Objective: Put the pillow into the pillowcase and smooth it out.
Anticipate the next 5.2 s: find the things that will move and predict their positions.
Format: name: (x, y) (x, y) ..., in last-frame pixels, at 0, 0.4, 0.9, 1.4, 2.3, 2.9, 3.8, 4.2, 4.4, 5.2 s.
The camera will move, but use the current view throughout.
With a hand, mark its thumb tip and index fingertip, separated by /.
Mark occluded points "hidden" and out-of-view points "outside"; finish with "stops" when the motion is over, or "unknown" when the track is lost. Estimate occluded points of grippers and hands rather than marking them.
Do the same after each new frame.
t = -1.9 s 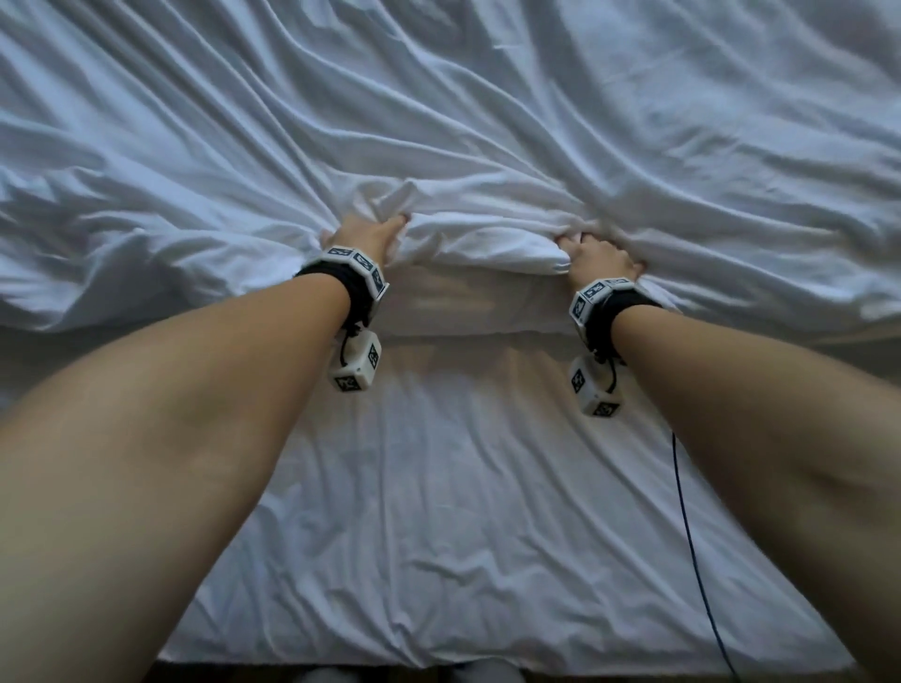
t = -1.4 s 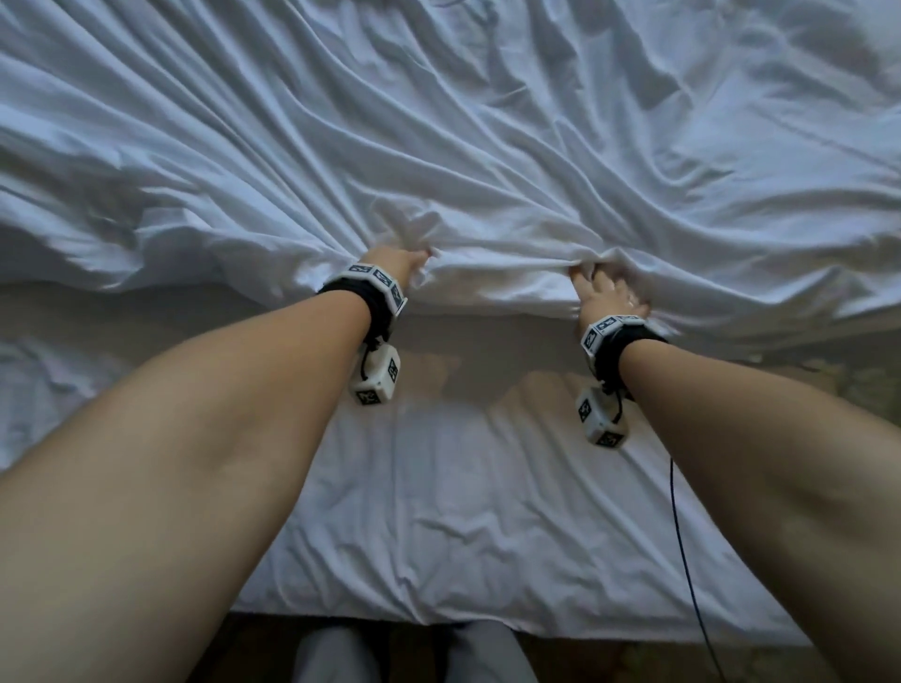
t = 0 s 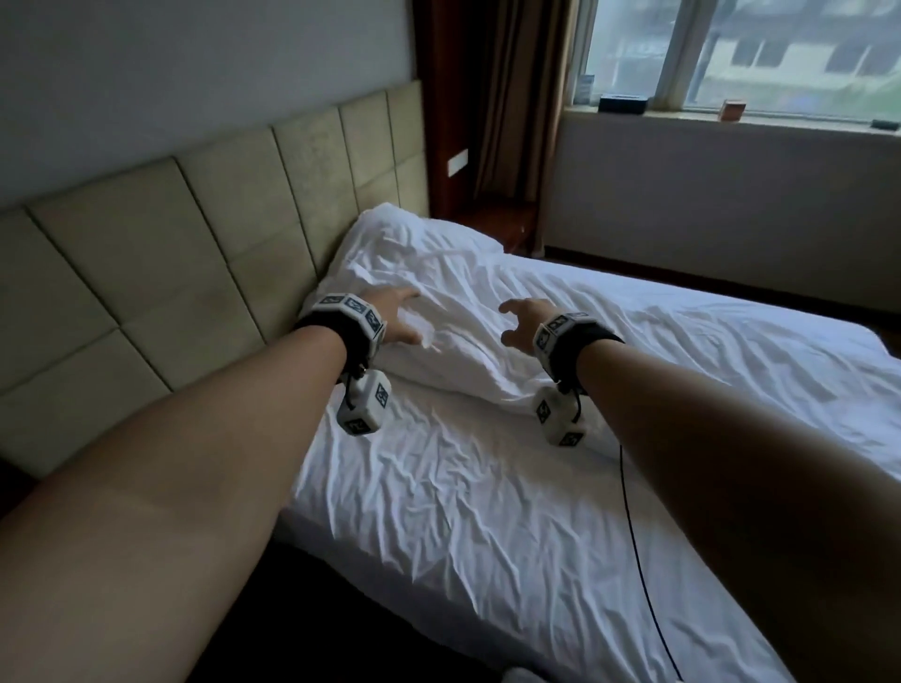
white duvet: (648, 345) (648, 345) (648, 345) (648, 345) (424, 299) (414, 289) (412, 302) (421, 285) (427, 276) (554, 255)
left hand: (419, 340)/(415, 290) (335, 294)/(329, 257) (307, 277)/(304, 254) (304, 287)/(311, 273) (347, 326)/(354, 316) (321, 315)/(330, 317) (332, 317)/(325, 331) (324, 293)/(311, 308) (327, 261)/(319, 272) (498, 231)/(505, 226)
right hand: (502, 332)/(504, 304) (420, 292)/(423, 271) (370, 280)/(375, 265) (355, 295)/(363, 285) (377, 331)/(385, 325) (362, 336)/(362, 321) (362, 342)/(364, 321) (358, 325)/(355, 312) (367, 305)/(368, 297) (483, 219)/(488, 231)

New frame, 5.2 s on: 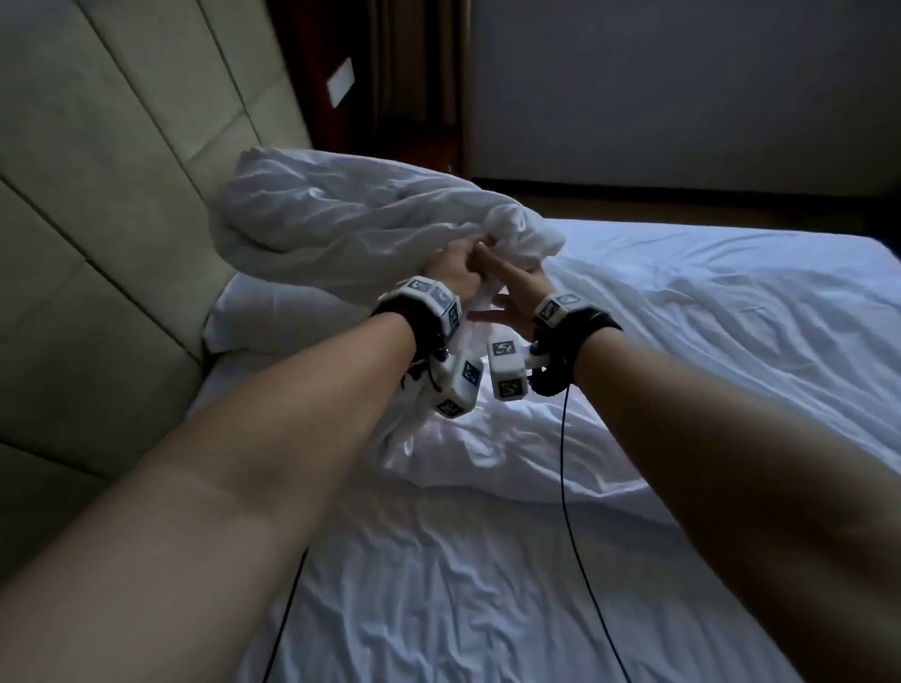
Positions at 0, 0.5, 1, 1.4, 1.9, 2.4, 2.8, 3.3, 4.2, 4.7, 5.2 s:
white duvet: (633, 310) (691, 355) (649, 339) (652, 350) (645, 365) (640, 356) (644, 371) (630, 365) (565, 380) (601, 383) (656, 333)
left hand: (505, 268)/(512, 251) (623, 395)/(631, 391) (553, 350)/(541, 325) (604, 330)/(587, 285) (582, 365)/(582, 322) (593, 376)/(579, 325) (605, 433)/(596, 377) (571, 346)/(562, 315) (502, 318)/(476, 294) (534, 350)/(502, 331) (599, 404)/(578, 379)
right hand: (473, 251)/(475, 259) (653, 396)/(673, 392) (609, 386)/(628, 378) (612, 372)/(659, 370) (588, 393)/(611, 394) (597, 413)/(606, 413) (619, 472)/(635, 465) (603, 361)/(633, 330) (523, 317)/(550, 294) (540, 368)/(557, 364) (635, 433)/(648, 410)

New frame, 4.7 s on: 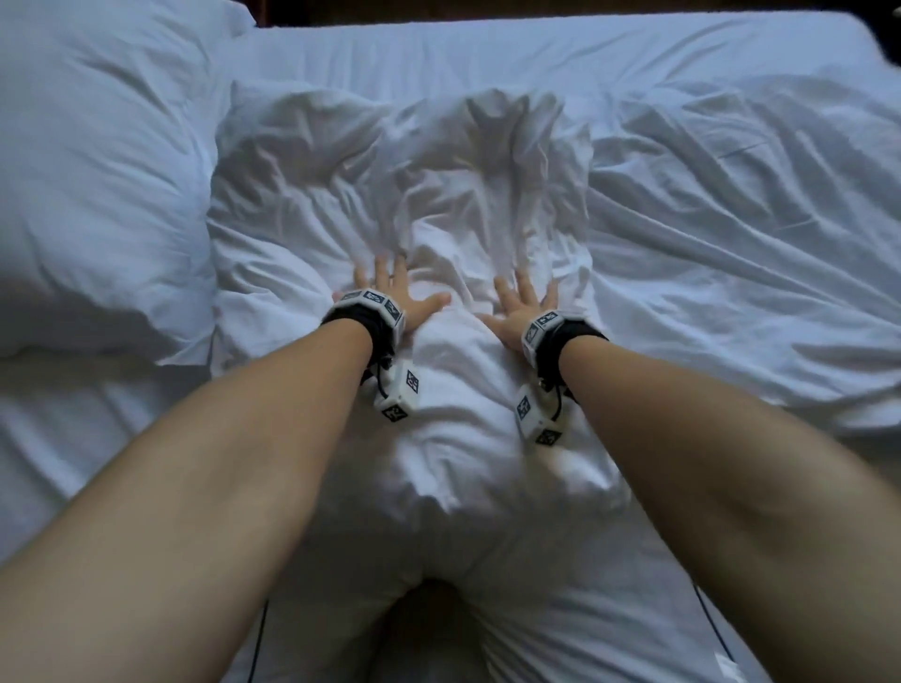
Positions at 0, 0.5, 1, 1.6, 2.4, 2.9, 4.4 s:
white duvet: (535, 268) (598, 192) (598, 192) (598, 192) (598, 192) (598, 192) outside
left hand: (454, 289)/(398, 253) (577, 407)/(535, 354) outside outside outside outside outside
right hand: (466, 310)/(488, 286) (638, 448)/(646, 389) outside outside outside outside outside

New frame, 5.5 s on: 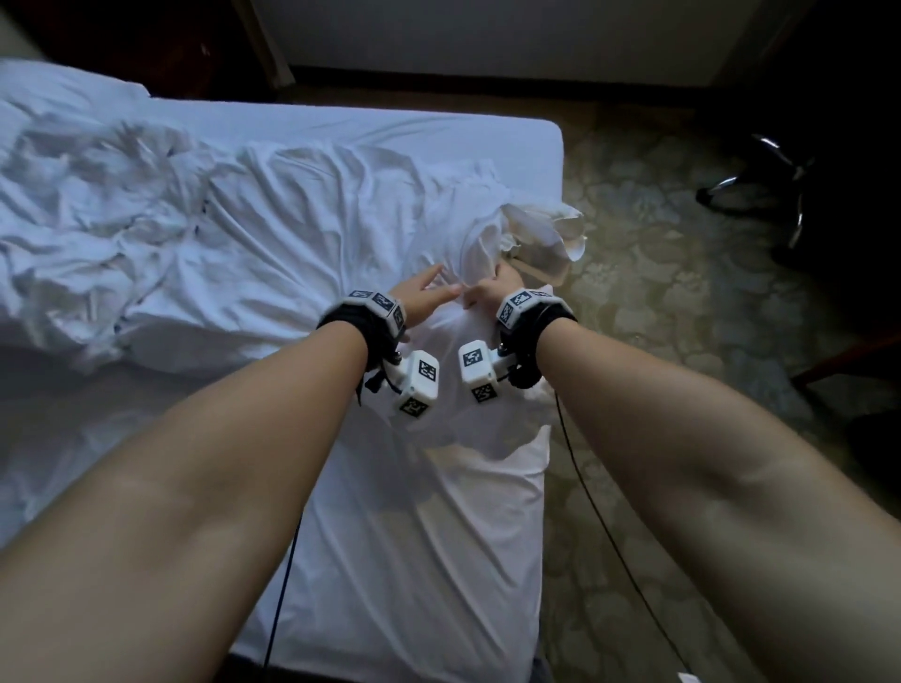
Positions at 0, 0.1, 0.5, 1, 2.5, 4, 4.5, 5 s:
white duvet: (282, 253) (274, 257) (201, 237) (178, 247) (260, 234) (226, 221) (154, 232) (178, 243)
left hand: (463, 285)/(440, 261) (445, 266)/(424, 249) (202, 193)/(242, 227) (112, 257)/(130, 265) (241, 176)/(227, 184) (215, 208)/(205, 202) (197, 260)/(184, 228) (208, 292)/(190, 261)
right hand: (466, 301)/(477, 272) (448, 285)/(455, 253) (214, 221)/(214, 185) (121, 282)/(125, 260) (269, 207)/(308, 168) (239, 227)/(270, 206) (242, 301)/(280, 273) (251, 323)/(304, 292)

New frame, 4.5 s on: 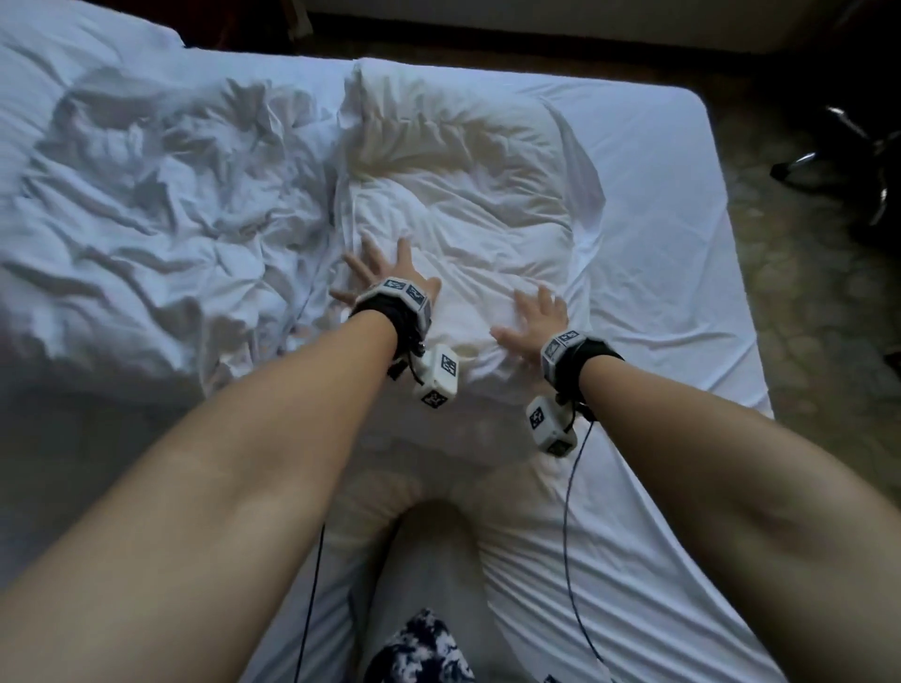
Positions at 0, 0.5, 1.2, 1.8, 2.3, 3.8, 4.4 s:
white duvet: (338, 239) (352, 250) (363, 238) (315, 259) (315, 259) (249, 251) (244, 251)
left hand: (439, 282)/(406, 237) (420, 318)/(377, 275) (425, 330)/(388, 293) (408, 425)/(397, 394) (6, 501)/(34, 465) (6, 311)/outside outside/(4, 332)
right hand: (492, 332)/(518, 291) (473, 353)/(522, 310) (477, 361)/(513, 323) (497, 449)/(511, 416) (222, 509)/(260, 449) (124, 325)/(189, 279) (128, 328)/(189, 283)

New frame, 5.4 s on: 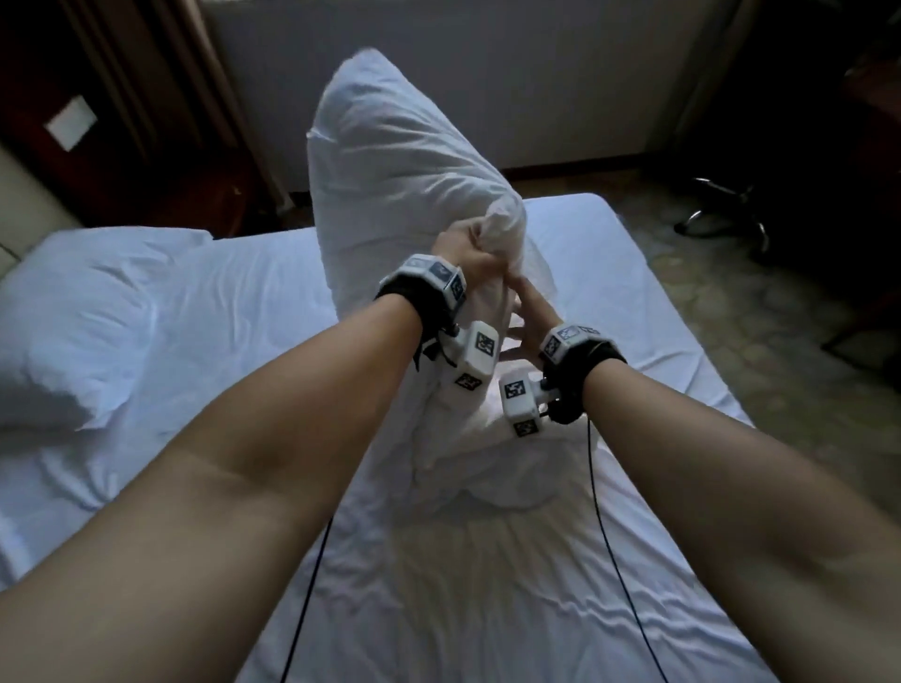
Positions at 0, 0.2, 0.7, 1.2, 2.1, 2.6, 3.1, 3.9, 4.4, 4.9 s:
white duvet: (429, 282) (461, 282) (461, 307) (475, 312) (467, 337) (446, 322) stops
left hand: (513, 264)/(508, 255) (595, 321)/(581, 317) (569, 347)/(568, 354) (627, 384)/(608, 352) (633, 392)/(597, 365) (647, 356)/(602, 349) (740, 303)/(688, 313) outside/(866, 104) (800, 33)/(763, 41) (609, 95)/(581, 107)
right hand: (501, 264)/(490, 285) (585, 307)/(565, 319) (573, 346)/(576, 332) (647, 419)/(643, 416) (656, 355)/(631, 348) (650, 307)/(623, 306) (719, 267)/(686, 270) (861, 91)/(825, 87) (743, 63)/(714, 62) (607, 102)/(581, 105)

